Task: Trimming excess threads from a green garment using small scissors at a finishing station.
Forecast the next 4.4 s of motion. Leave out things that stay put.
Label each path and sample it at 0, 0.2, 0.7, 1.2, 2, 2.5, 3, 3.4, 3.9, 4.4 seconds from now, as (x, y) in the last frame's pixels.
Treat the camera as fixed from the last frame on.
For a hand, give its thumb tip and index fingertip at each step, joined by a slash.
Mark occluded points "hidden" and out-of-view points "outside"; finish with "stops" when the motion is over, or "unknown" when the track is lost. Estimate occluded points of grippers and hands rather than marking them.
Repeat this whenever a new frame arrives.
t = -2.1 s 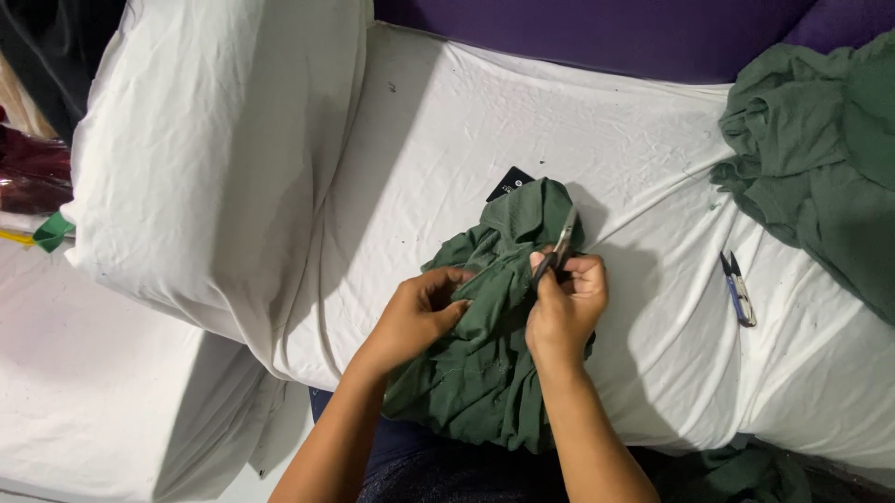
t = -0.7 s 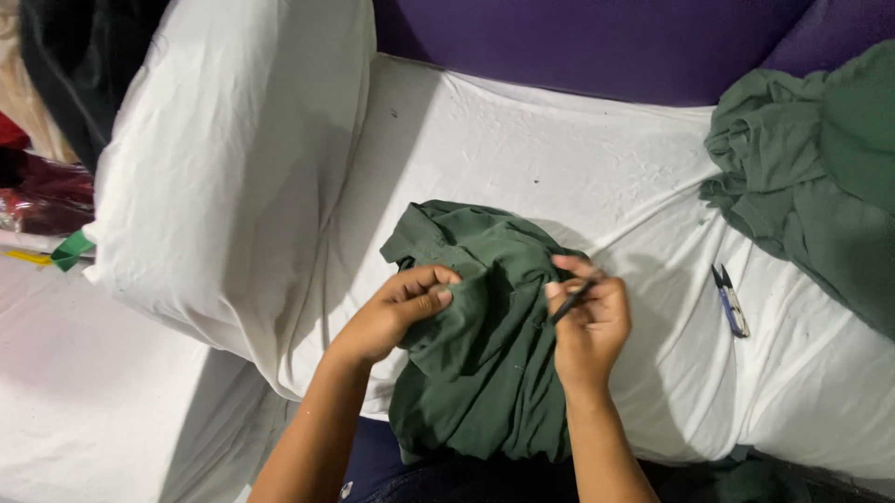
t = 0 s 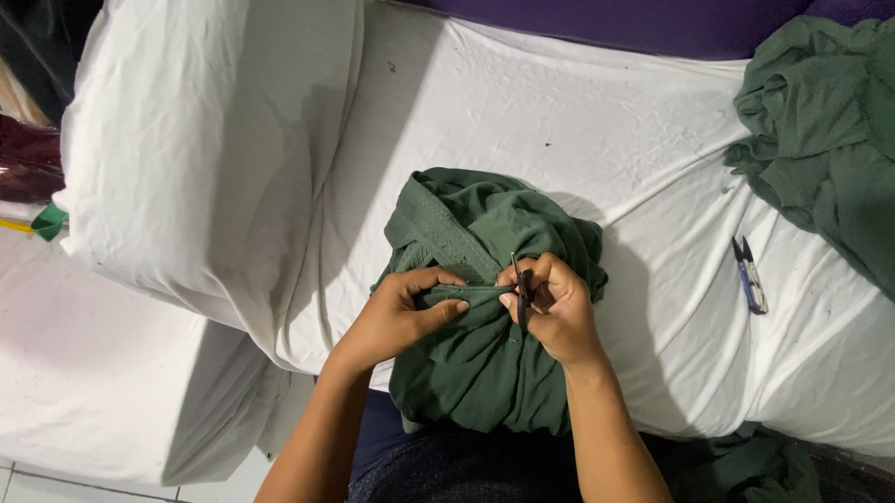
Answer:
small black-handled scissors: (520, 291) (518, 291) (516, 294) (531, 274) (518, 298) (495, 300) (515, 300) (569, 281) (494, 310) (574, 297)
left hand: (465, 306)/(468, 290) (463, 310)/(471, 289) (463, 302)/(466, 293) (468, 305)/(471, 290) (476, 323)/(481, 284) (461, 324)/(483, 275) (467, 316)/(479, 279) (466, 305)/(471, 282) stops
right hand: (500, 298)/(531, 297) (498, 297)/(530, 298) (500, 286)/(532, 305) (501, 284)/(532, 294) (491, 307)/(521, 316) (478, 301)/(504, 308) (488, 302)/(528, 312) (521, 285)/(556, 297) (475, 298)/(512, 319) (533, 285)/(566, 297)

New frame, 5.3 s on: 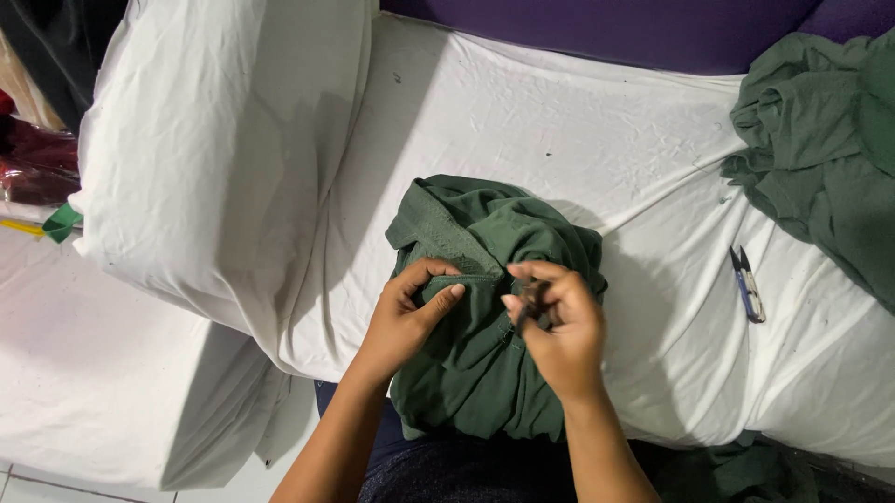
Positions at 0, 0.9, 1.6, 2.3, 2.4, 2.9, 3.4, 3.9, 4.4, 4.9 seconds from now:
small black-handled scissors: (530, 300) (531, 283) (524, 279) (501, 304) (495, 307) (490, 307) (498, 311) (490, 312) (490, 290) (488, 285)
left hand: (461, 286)/(459, 275) (452, 296)/(455, 289) (482, 326)/(476, 313) (455, 284)/(444, 284) (455, 285)/(445, 285) (452, 291)/(444, 294) (450, 292)/(441, 294) (453, 294)/(446, 300) (456, 290)/(460, 273) (460, 285)/(462, 274)
right hand: (504, 297)/(537, 309) (497, 279)/(521, 283) (484, 288)/(510, 296) (488, 322)/(527, 319) (490, 325)/(523, 321) (490, 329)/(522, 326) (481, 341)/(525, 335) (486, 336)/(519, 338) (483, 309)/(510, 309) (455, 303)/(486, 303)

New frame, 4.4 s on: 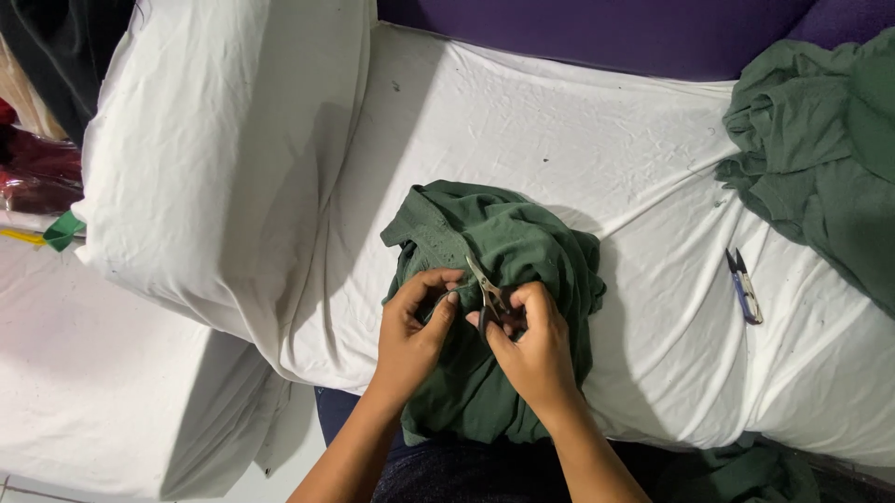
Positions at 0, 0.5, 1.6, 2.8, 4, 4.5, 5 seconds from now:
left hand: (455, 293)/(460, 277) (459, 288)/(461, 278) (429, 279)/(433, 284) (439, 285)/(418, 261) stops
right hand: (483, 313)/(510, 312) (455, 307)/(486, 307) (501, 339)/(526, 321) (518, 328)/(534, 299) (518, 313)/(528, 297) (518, 316)/(533, 294) (508, 313)/(525, 291)

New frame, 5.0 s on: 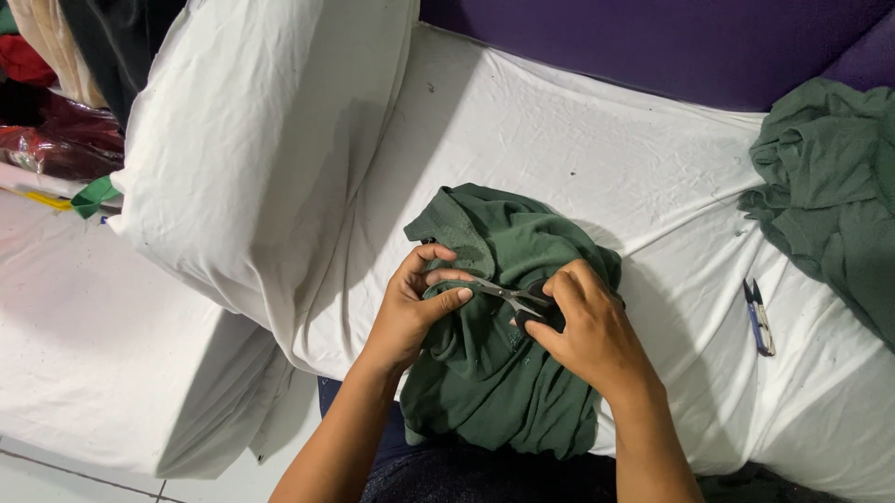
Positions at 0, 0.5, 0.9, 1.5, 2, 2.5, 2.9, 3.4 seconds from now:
small black-handled scissors: (510, 296) (532, 292) (516, 301) (508, 305) (507, 307) (510, 309) (514, 309) (506, 309)
left hand: (467, 290)/(451, 258) (470, 293)/(456, 258) (464, 287)/(462, 283) (458, 290)/(459, 288) (456, 287)/(456, 298) (458, 289)/(446, 317) (454, 288)/(452, 310) (455, 289)/(453, 302)
right hand: (530, 323)/(550, 303) (534, 308)/(556, 301) (531, 333)/(552, 311) (531, 342)/(549, 324) (525, 345)/(553, 325) (528, 346)/(561, 326) (531, 343)/(560, 328) (523, 338)/(551, 329)

